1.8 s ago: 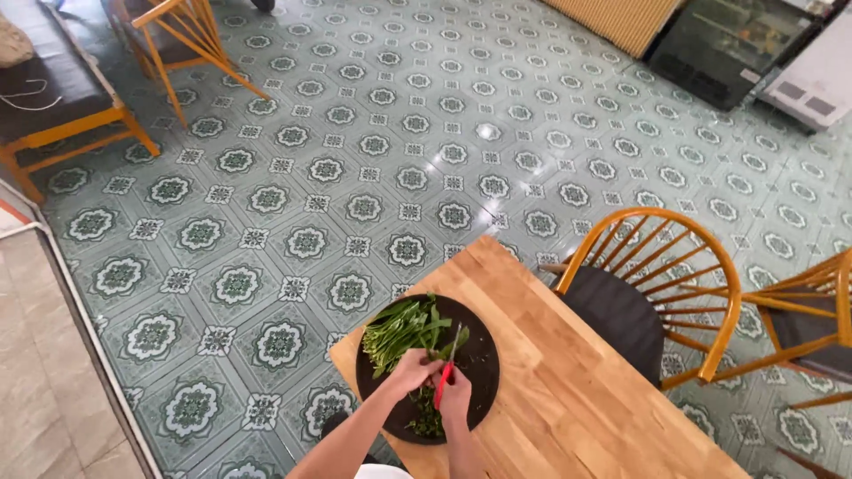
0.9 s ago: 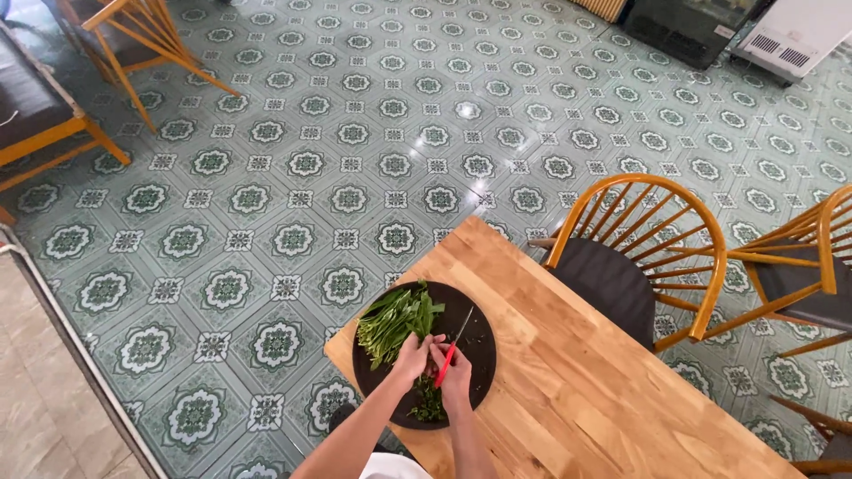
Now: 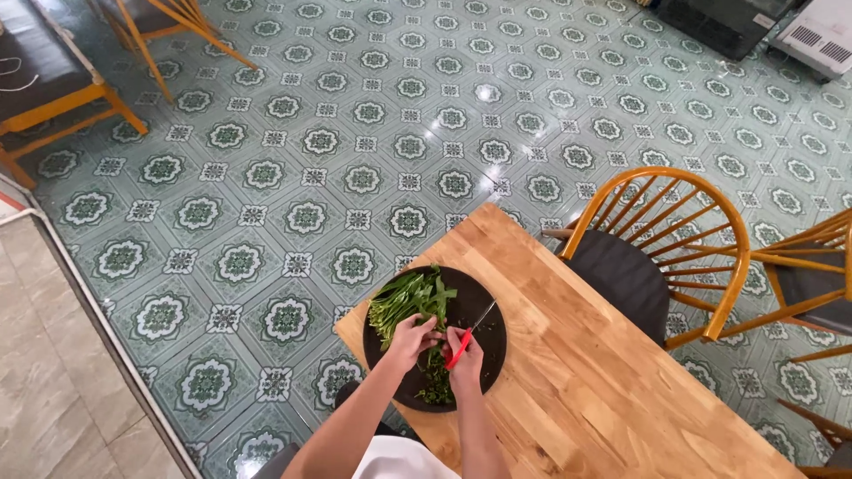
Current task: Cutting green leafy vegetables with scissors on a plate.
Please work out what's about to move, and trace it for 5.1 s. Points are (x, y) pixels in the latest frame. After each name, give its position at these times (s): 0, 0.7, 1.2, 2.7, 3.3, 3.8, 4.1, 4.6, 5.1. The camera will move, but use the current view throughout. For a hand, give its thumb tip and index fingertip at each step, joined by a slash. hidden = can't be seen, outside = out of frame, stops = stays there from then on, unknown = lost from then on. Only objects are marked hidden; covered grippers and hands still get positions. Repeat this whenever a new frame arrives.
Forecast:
red-handled scissors: (467, 337) (480, 342) (462, 338) (494, 354) (480, 368) (478, 354) (470, 354) (468, 355) (487, 356)
small sprig of green leaves: (441, 339) (459, 315) (431, 344) (472, 327) (459, 336) (462, 325) (454, 327) (454, 331) (466, 329)
left hand: (433, 318)/(434, 319) (416, 313)/(408, 327) (431, 327)/(431, 340) (424, 341)/(420, 340) (421, 352)/(414, 350) (443, 338)/(441, 341) (446, 342)/(441, 345) (443, 343)/(443, 347) (445, 364)/(448, 349)
right hand: (450, 330)/(449, 330) (464, 332)/(464, 330) (444, 334)/(444, 336) (476, 346)/(478, 344) (463, 356)/(464, 355) (461, 344)/(463, 341) (454, 345)/(454, 343) (452, 349)/(452, 345) (469, 347)/(471, 344)

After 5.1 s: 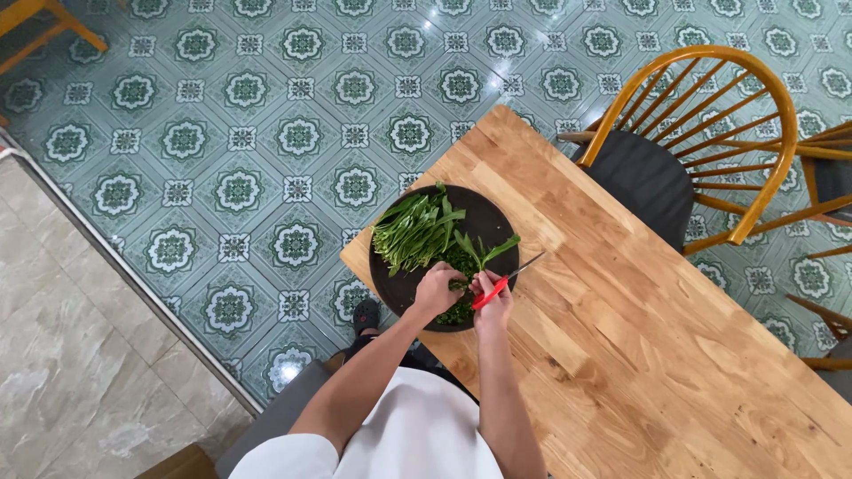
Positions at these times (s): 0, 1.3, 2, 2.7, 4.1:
red-handled scissors: (503, 282) (476, 262) (457, 248) (462, 243) (459, 250)
small sprig of green leaves: (482, 257) (453, 259) (432, 244) (454, 227) hidden
left hand: (461, 293)/(463, 278) (444, 266)/(452, 257) (427, 241)/(426, 246) (450, 226)/(450, 227) (431, 255)/(427, 265)
right hand: (484, 274)/(487, 271) (457, 264)/(459, 262) (452, 253)/(462, 253) (445, 253)/(463, 251) (435, 253)/(438, 248)

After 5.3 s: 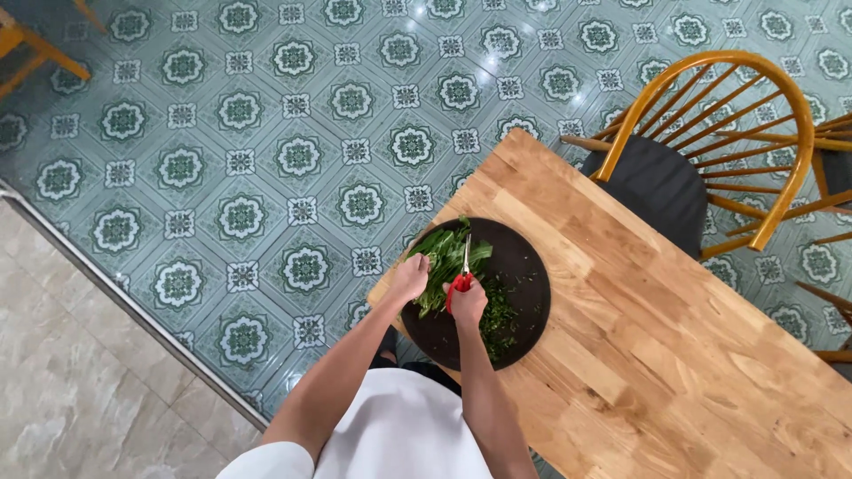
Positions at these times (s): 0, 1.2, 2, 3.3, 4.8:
red-handled scissors: (465, 274) (486, 292) (482, 283) (464, 294) (483, 290)
handful of long green leaves: hidden (450, 287) (423, 317) (425, 297) (430, 284)
left hand: (425, 256)/(424, 264) (449, 243)/(454, 254) (437, 272)/(430, 287) (429, 282)/(424, 281) (428, 279)/(420, 275)
right hand: (445, 282)/(461, 284) (465, 293)/(472, 292) (469, 283)/(465, 287) (450, 294)/(449, 296) (459, 291)/(470, 293)

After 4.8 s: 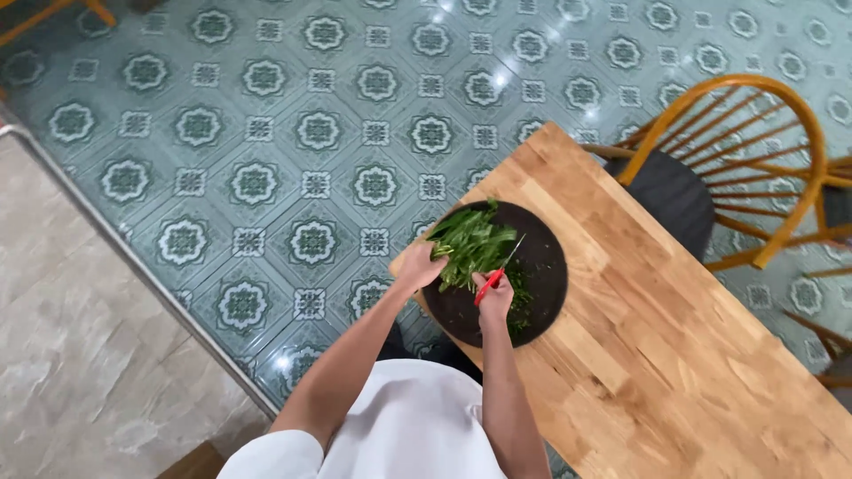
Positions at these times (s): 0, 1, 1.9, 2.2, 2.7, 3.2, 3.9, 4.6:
red-handled scissors: (498, 274) (514, 275) (552, 278) (530, 274) (477, 271) (477, 273) (496, 271) (511, 273)
handful of long green leaves: (447, 262) (472, 284) (497, 274) (473, 275) (444, 275) (420, 270) (467, 260) (482, 261)
left hand: (447, 257)/(438, 253) (490, 247)/(487, 279) (513, 237)/(515, 252) (499, 245)/(483, 257) (449, 267)/(441, 243) (442, 269)/(439, 267) (463, 272)/(456, 271) (475, 279)/(473, 272)
right hand: (474, 273)/(485, 276) (500, 268)/(508, 268) (528, 271)/(537, 280) (510, 269)/(517, 277) (458, 274)/(466, 277) (459, 274)/(463, 277) (474, 269)/(482, 271) (487, 273)/(496, 276)

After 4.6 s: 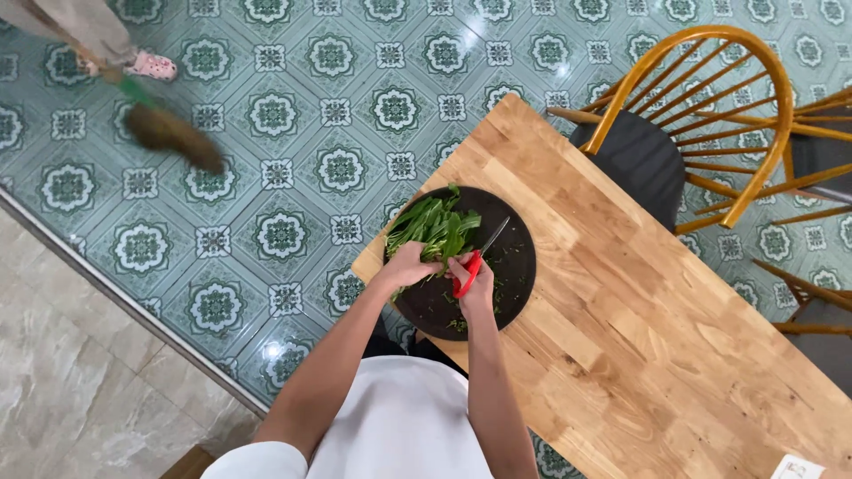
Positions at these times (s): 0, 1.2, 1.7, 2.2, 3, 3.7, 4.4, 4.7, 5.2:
red-handled scissors: (477, 258) (481, 270) (512, 263) (488, 281) (474, 282) (499, 277) stops
handful of long green leaves: (446, 247) (443, 290) (448, 281) (460, 276) (458, 286) (481, 266) (485, 276) (491, 278) (493, 284)
left hand: (439, 267)/(438, 260) (471, 247)/(472, 269) (470, 251)/(471, 262) (458, 232)/(459, 240) (459, 239)/(467, 252) (474, 249)/(485, 262) (482, 258)/(483, 287) (479, 262)/(499, 282) (476, 281)/(488, 300)
right hand: (452, 260)/(461, 262) (468, 270)/(475, 264) (487, 262)/(496, 262) (476, 278)/(482, 273) (480, 284)/(480, 274) (468, 275)/(488, 264) (469, 284)/(478, 266) (477, 286)/(483, 275) (483, 291)/(485, 281)

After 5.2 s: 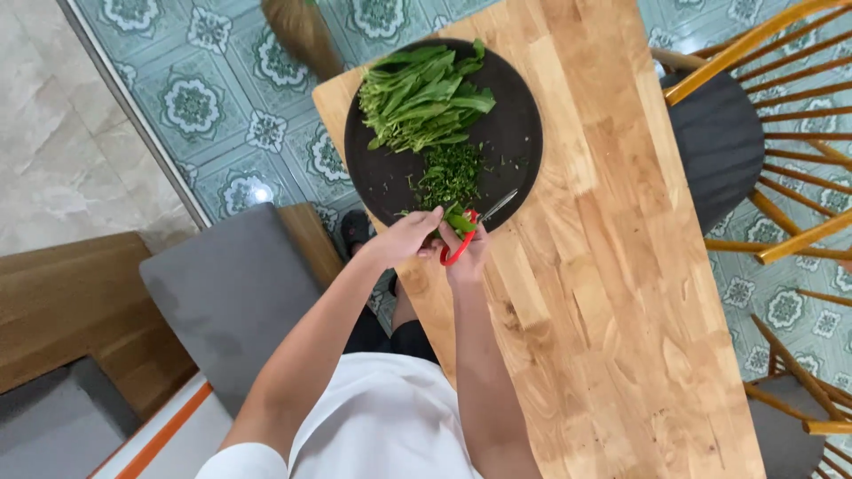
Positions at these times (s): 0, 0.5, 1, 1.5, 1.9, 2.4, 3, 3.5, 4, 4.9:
red-handled scissors: (473, 225) (476, 224) (462, 230) (465, 245) (471, 244) (468, 234) (481, 220) (457, 223) (467, 218) (483, 221)
handful of long green leaves: (458, 221) (458, 222) (452, 220) (458, 223) (457, 228) (463, 220) (457, 225) (439, 224) (447, 208) (437, 209)
left hand: (440, 207)/(444, 235) (446, 219)/(448, 237) (442, 215)/(456, 227) (445, 215)/(457, 239) (437, 207)/(449, 236) (447, 218)/(445, 236) (442, 225)/(441, 225) (436, 217)/(432, 235) (432, 208)/(430, 224) (422, 205)/(411, 218)
right hand: (443, 223)/(452, 213) (452, 235)/(452, 209) (436, 239)/(435, 212) (442, 235)/(445, 213) (448, 234)/(450, 226) (448, 225)/(452, 221) (452, 218)/(455, 217) (443, 215)/(461, 233) (436, 211)/(447, 208) (466, 208)/(464, 209)

